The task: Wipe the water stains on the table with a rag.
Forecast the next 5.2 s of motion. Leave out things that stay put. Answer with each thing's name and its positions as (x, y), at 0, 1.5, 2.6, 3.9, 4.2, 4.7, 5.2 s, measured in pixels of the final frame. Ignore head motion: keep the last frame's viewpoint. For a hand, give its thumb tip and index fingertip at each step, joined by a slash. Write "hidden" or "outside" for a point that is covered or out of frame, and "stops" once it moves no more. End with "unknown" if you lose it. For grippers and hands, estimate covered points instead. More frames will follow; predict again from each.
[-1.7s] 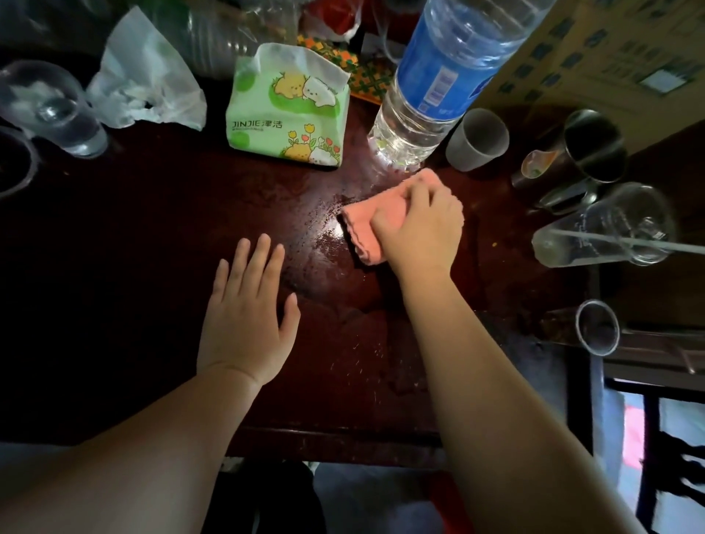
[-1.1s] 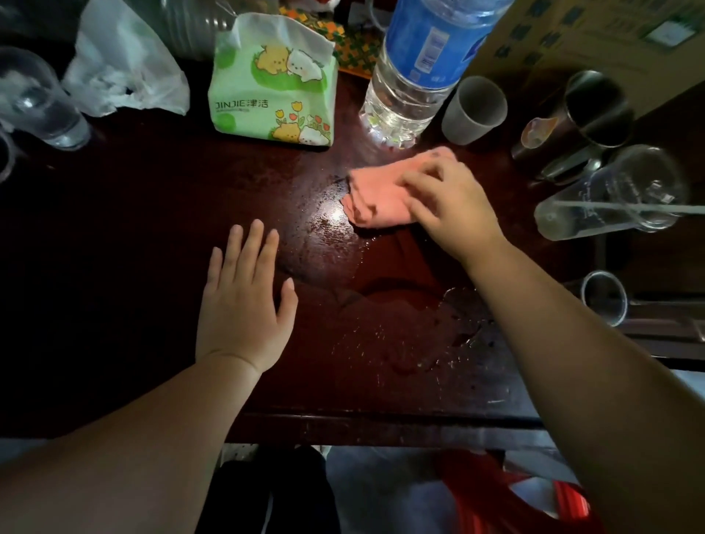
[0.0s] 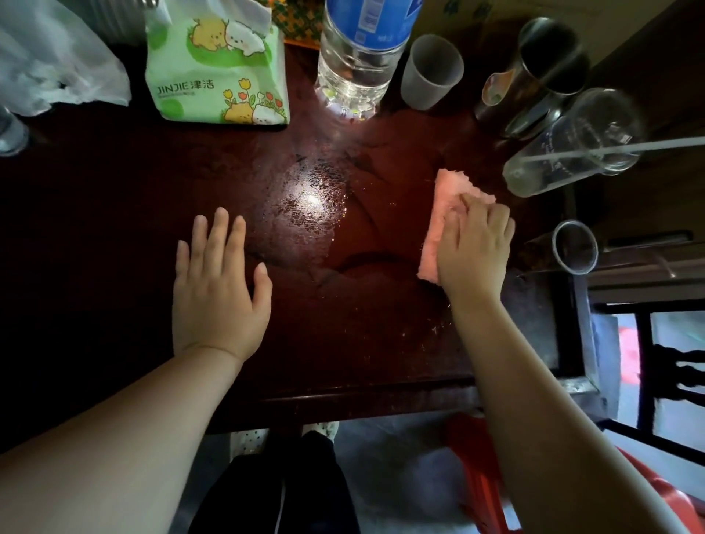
pink rag: (454, 226) (361, 205) (368, 186) (409, 214) (358, 210) (368, 216) (369, 216)
left hand: (254, 261)/(232, 218) (258, 260)/(232, 215) (256, 260)/(231, 217) (257, 262)/(232, 218) (257, 260)/(234, 216) (262, 266)/(239, 219) (384, 256)/(401, 219)
right hand: (458, 216)/(472, 198) (362, 216)/(328, 175) (361, 187)/(337, 154) (405, 204)/(422, 168) (349, 204)/(332, 166) (454, 331)/(482, 306) (450, 334)/(463, 306)

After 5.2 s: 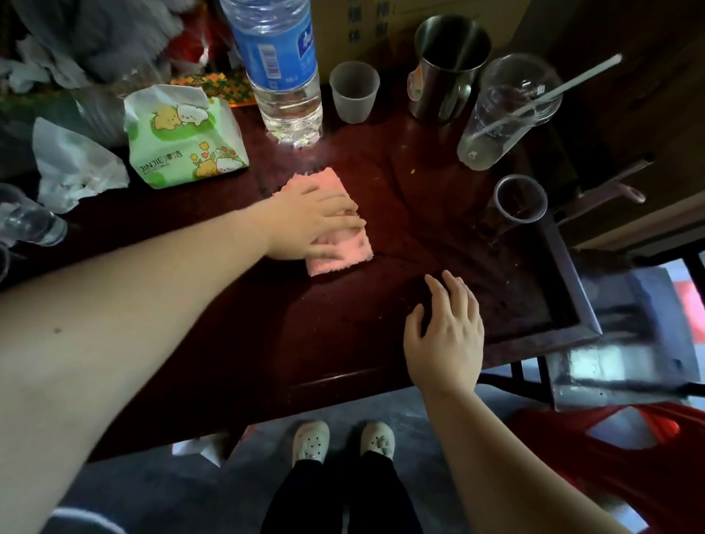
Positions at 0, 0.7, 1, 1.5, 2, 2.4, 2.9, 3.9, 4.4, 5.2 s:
pink rag: (329, 221) (330, 216) (287, 226) (278, 251) (295, 261) (336, 183) (348, 244) (372, 248) (271, 218) (351, 284)
left hand: (345, 250)/(361, 217) (333, 202)/(319, 182) (280, 228)/(250, 228) (279, 271)/(286, 230) (317, 270)/(289, 242) (359, 194)/(347, 153) (350, 270)/(365, 236) (372, 286)/(392, 251) (286, 236)/(269, 196) (350, 323)/(362, 285)

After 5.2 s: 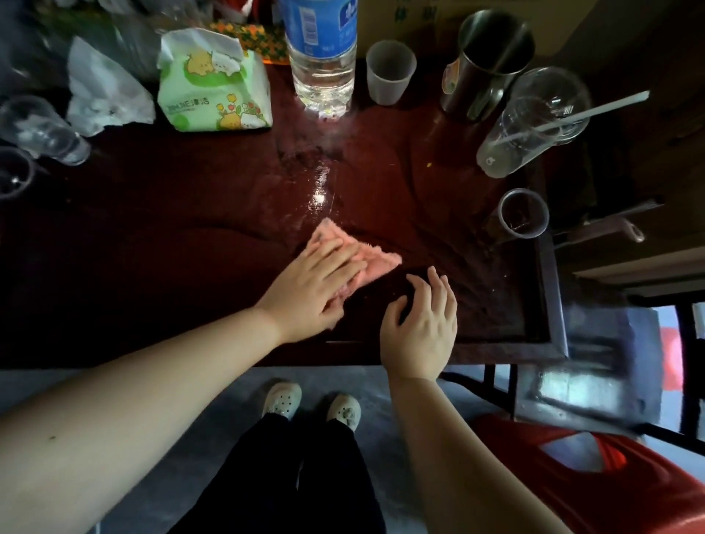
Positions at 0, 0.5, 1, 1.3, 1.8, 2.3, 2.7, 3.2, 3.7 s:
pink rag: (346, 262) (324, 282) (408, 208) (326, 193) (284, 216) (287, 210) (170, 237) (5, 302) (23, 307)
left hand: (337, 298)/(356, 265) (226, 277)/(200, 239) (213, 265)/(200, 229) (210, 263)/(199, 229) (188, 274)/(174, 240) (52, 314)/(4, 294) (31, 346)/outside (31, 354)/outside (5, 363)/(22, 331)
right hand: (406, 300)/(412, 278) (302, 300)/(337, 263) (384, 209)/(413, 190) (304, 208)/(315, 183) (280, 245)/(298, 202) (275, 215)/(303, 183) (149, 256)/(156, 214) (25, 314)/outside (86, 320)/(53, 280)

